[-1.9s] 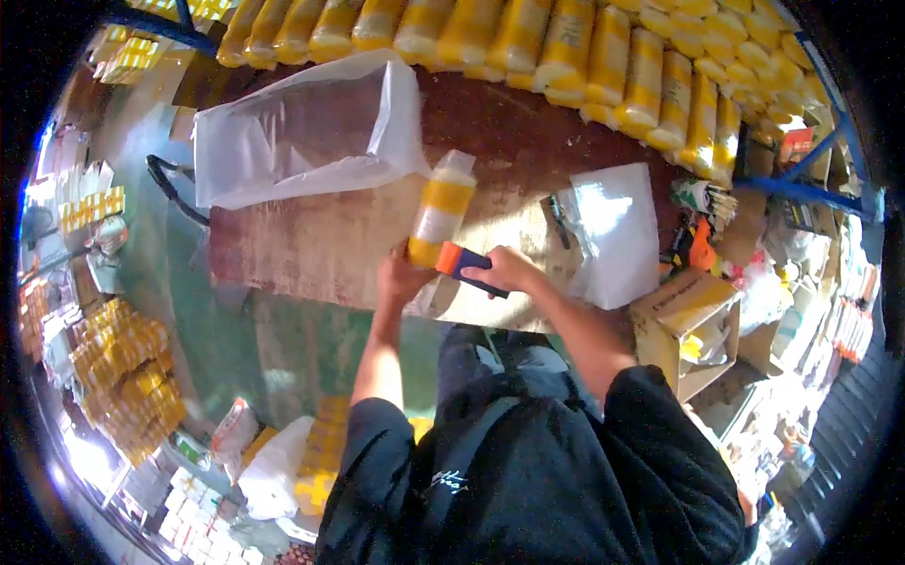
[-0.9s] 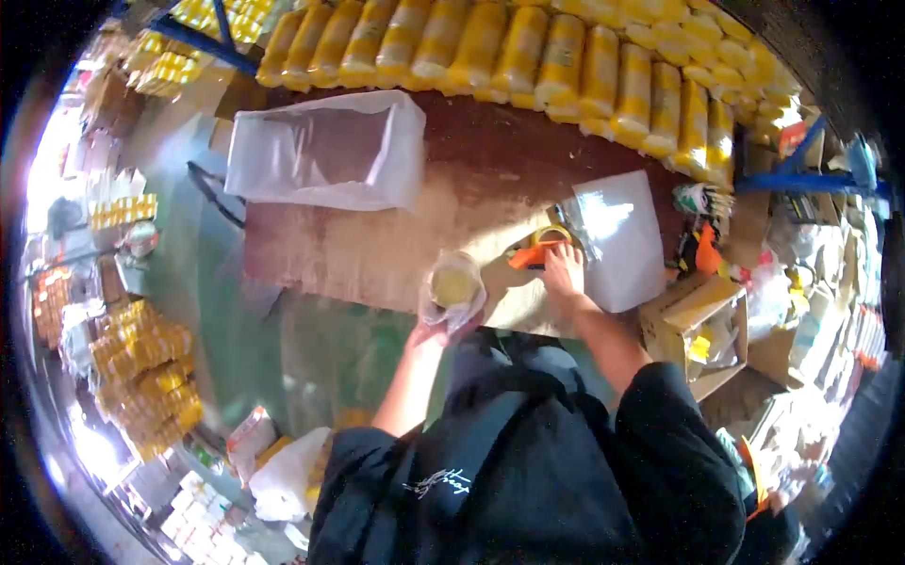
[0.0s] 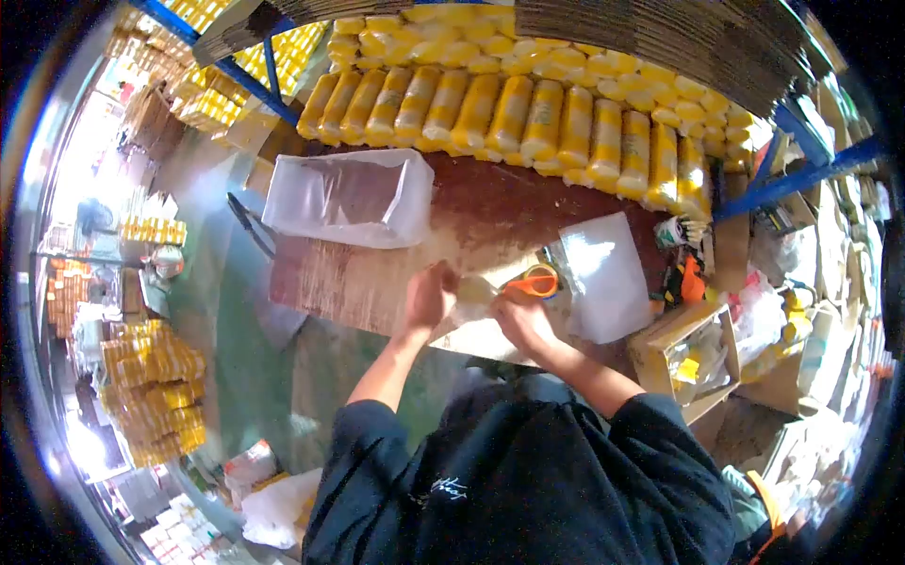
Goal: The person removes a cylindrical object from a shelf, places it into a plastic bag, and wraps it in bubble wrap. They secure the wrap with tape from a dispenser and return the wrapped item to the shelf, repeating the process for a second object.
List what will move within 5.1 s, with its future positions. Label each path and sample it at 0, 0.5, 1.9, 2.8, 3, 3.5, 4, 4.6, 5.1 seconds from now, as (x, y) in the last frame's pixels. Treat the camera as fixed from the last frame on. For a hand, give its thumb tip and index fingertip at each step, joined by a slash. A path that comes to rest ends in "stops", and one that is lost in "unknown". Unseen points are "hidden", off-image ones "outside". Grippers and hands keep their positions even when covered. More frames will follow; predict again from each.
bubble-wrapped cylinder with yellow tape: (474, 297) (446, 314) (455, 324) (441, 301) (437, 299) (428, 291) (412, 283) (423, 286) (422, 283)
orange and blue tape dispenser: (533, 282) (533, 282) (531, 281) (470, 301) (471, 302) (482, 313) (461, 300) (442, 282) (475, 297)
left hand: (453, 278)/(451, 278) (455, 331)/(452, 328) (458, 327)/(447, 314) (450, 321)/(440, 282) (432, 290)/(436, 282) (428, 276)/(421, 273) (410, 260)/(399, 246) (404, 260)/(405, 254) (418, 271)/(415, 255)
right hand: (497, 313)/(498, 310) (455, 308)/(458, 302) (518, 305)/(534, 283) (465, 299)/(488, 312) (469, 304)/(487, 317) (480, 311)/(491, 325) (461, 298)/(474, 315) (441, 284)/(460, 298) (475, 293)/(490, 311)

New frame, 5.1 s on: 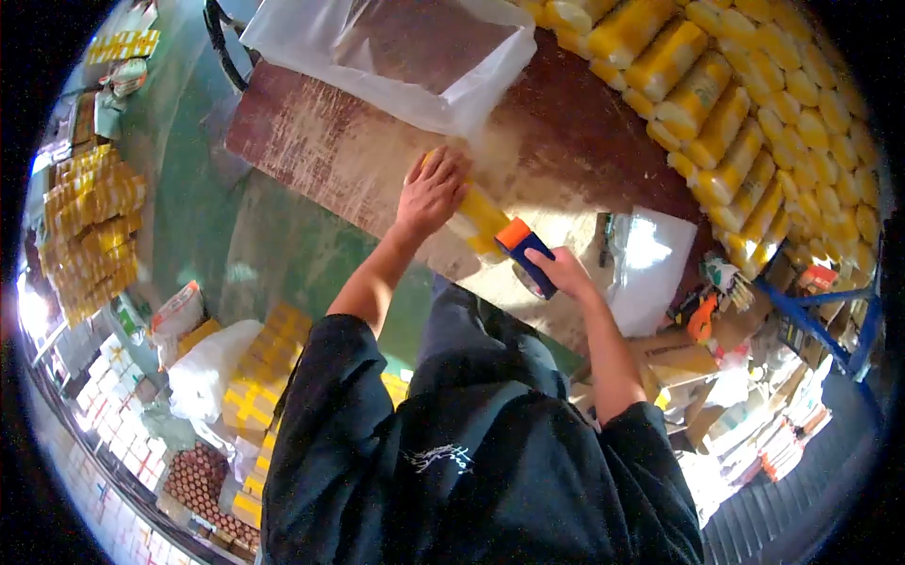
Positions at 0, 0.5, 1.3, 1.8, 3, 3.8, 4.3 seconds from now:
bubble-wrapped cylinder with yellow tape: (464, 208) (469, 210) (532, 261) (529, 270) (517, 228) (541, 236) (565, 262)
orange and blue tape dispenser: (527, 257) (548, 258) (573, 293) (556, 295) (538, 264) (602, 304) (582, 277)
left hand: (464, 187)/(468, 162) (482, 263)/(512, 207) (532, 280)/(548, 237) (503, 280)/(537, 233) (496, 246)/(510, 187) (554, 265)/(581, 242) (541, 262)/(580, 223)
right hand: (529, 252)/(534, 276) (545, 262)/(556, 269) (577, 300)/(571, 310) (558, 303)/(558, 310) (534, 266)/(545, 258) (605, 312)/(605, 324) (584, 291)/(582, 294)

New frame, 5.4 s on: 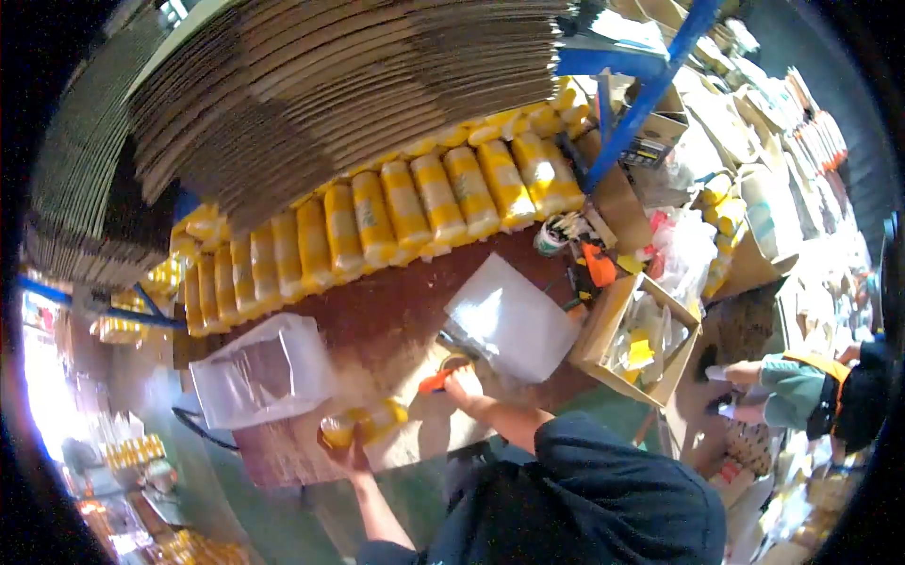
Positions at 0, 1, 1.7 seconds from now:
bubble-wrapped cylinder with yellow tape: (362, 422) (576, 162) (567, 162)
left hand: (356, 427)/(324, 423) (432, 466)/(426, 468) (452, 432)/(447, 430)
right hand: (446, 382)/(446, 375) (568, 173)/(597, 165) (542, 190)/(575, 170)

